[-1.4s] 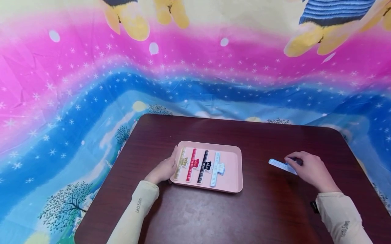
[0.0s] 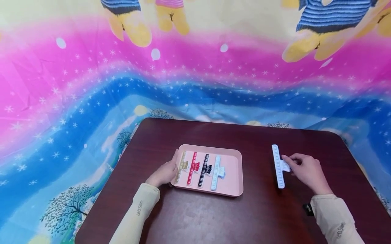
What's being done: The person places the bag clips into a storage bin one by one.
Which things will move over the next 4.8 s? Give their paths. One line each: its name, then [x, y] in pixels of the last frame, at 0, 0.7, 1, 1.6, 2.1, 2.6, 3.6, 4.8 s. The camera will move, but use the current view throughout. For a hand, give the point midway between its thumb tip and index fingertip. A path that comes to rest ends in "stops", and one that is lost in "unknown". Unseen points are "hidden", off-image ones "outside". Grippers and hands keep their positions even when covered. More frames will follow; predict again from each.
light blue bag clip: [279, 166] [272, 165] [268, 164] [259, 164] [252, 165] [244, 163] [237, 165] [232, 168]
right hand: [287, 160] [280, 161] [276, 160] [266, 160] [258, 160] [250, 159] [243, 159] [238, 163]

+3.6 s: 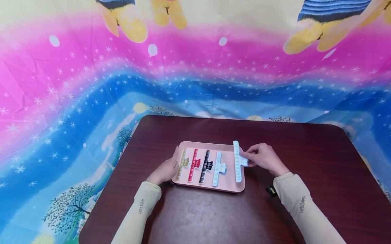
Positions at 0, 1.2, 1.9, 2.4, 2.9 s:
light blue bag clip: [238, 161] [233, 165] [232, 166] [231, 170] [229, 170]
right hand: [244, 156] [239, 160] [237, 161] [238, 162] [243, 161]

